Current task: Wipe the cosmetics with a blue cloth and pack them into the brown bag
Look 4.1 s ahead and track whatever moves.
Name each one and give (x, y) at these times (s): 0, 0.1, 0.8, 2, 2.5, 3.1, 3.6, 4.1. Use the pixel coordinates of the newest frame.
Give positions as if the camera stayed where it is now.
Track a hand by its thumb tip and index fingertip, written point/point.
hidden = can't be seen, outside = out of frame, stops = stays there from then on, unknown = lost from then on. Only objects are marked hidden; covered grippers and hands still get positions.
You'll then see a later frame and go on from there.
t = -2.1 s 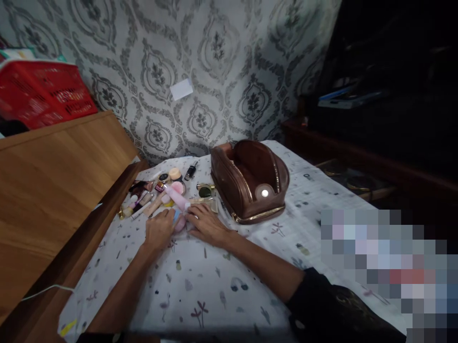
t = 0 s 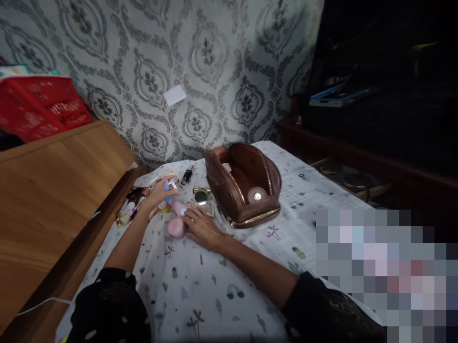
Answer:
blue cloth: (168, 191) (165, 197) (175, 214) (171, 228) (171, 229) (169, 234) (166, 239) (163, 244)
tall pink jar: (176, 227) (176, 227) (176, 227) (176, 227) (176, 232) (177, 238) (177, 243) (174, 237)
round pink-lidded powder compact: (173, 185) (171, 190) (185, 214) (190, 217) (191, 228) hidden hidden hidden
left hand: (179, 190)/(175, 179) (177, 195)/(174, 182) (184, 212)/(181, 201) (180, 235)/(177, 221) (181, 235)/(176, 223) (180, 232)/(176, 232) (172, 216)/(173, 219) (172, 214)/(173, 216)
right hand: (185, 235)/(181, 222) (184, 235)/(180, 223) (183, 227)/(184, 217) (197, 208)/(194, 199) (190, 216)/(187, 211) (170, 258)/(175, 230) (172, 258)/(173, 231) (174, 249)/(172, 221)

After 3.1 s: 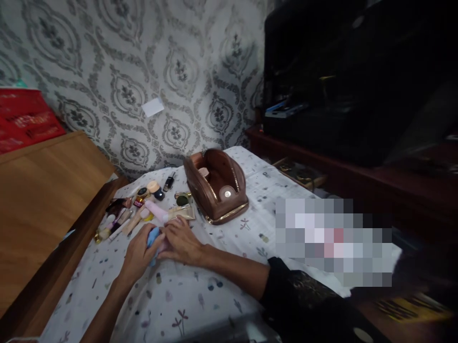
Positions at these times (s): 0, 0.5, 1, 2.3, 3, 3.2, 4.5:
blue cloth: (152, 237) (150, 243) (147, 247) (151, 239) (154, 241) (157, 244) (157, 247)
tall pink jar: (160, 241) (160, 244) (156, 238) (158, 237) (157, 230) (160, 231) (163, 234)
left hand: (163, 233)/(160, 234) (155, 220)/(156, 223) (154, 217)/(156, 220) (149, 224)/(159, 225) (148, 224)/(160, 220) (150, 223)/(164, 222) (156, 222)/(160, 228)
right hand: (155, 261)/(159, 233) (156, 260)/(157, 235) (158, 251)/(154, 224) (162, 249)/(161, 224) (164, 244)/(166, 216) (164, 243)/(165, 217) (163, 246)/(164, 223)

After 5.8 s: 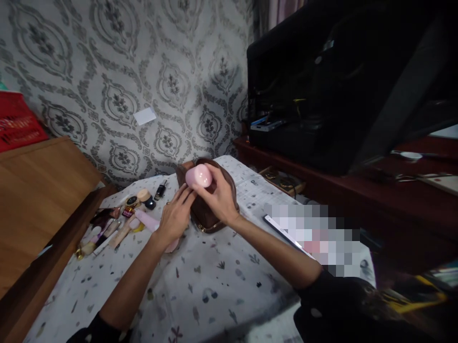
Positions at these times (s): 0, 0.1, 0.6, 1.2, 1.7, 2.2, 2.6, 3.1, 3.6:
blue cloth: hidden hidden (188, 219) hidden hidden (189, 223) (188, 221) (180, 216) (153, 239)
tall pink jar: (199, 177) (204, 172) (202, 183) (200, 186) (200, 188) stops
left hand: (185, 204)/(197, 192) (184, 203)/(197, 189) (181, 206)/(192, 192) (181, 207)/(191, 193) (181, 207)/(191, 193) (182, 208)/(191, 192) (182, 207)/(193, 192) (180, 208)/(182, 190) (147, 229)/(154, 221)
right hand: (193, 185)/(202, 166) (199, 178)/(207, 163) (197, 191)/(203, 173) (195, 189)/(202, 184) (195, 190)/(199, 185) (193, 185)/(197, 180) (197, 183)/(196, 180) (208, 201)/(199, 191) (165, 245)/(162, 222)

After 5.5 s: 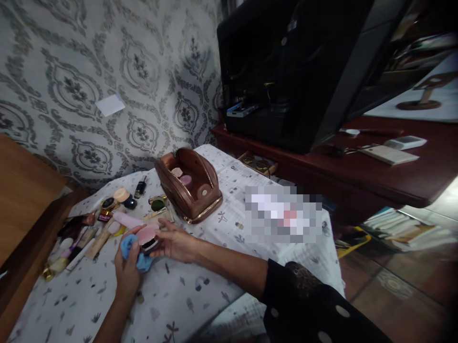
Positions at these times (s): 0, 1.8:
round pink-lidded powder compact: (147, 238) (145, 254)
left hand: (136, 239)/(139, 232) (125, 239)/(135, 239)
right hand: (151, 231)/(155, 226) (141, 277)/(137, 239)

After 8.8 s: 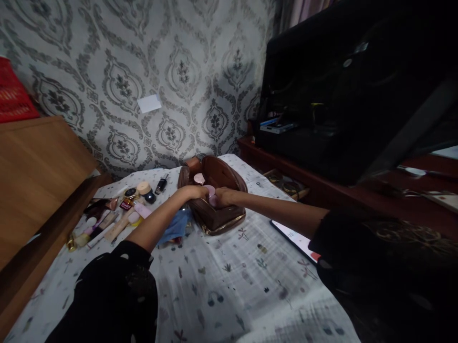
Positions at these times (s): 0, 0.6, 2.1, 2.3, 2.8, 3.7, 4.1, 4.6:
blue cloth: (175, 227) (175, 227) (175, 227) (170, 228) (169, 225) (168, 240) (164, 249) (165, 250)
left hand: (205, 205)/(205, 205) (205, 204)/(207, 203) (202, 170)/(207, 170) (173, 180)/(178, 177) (156, 210)/(160, 207) (163, 215)/(166, 221) (148, 211)/(156, 216) (170, 219)/(172, 218)
right hand: (209, 201)/(212, 198) (212, 204)/(216, 200) (201, 240)/(192, 234) (184, 243)/(176, 240) (176, 232)/(171, 226) (168, 242)/(166, 240) (165, 259)/(172, 262) (170, 245)/(167, 246)

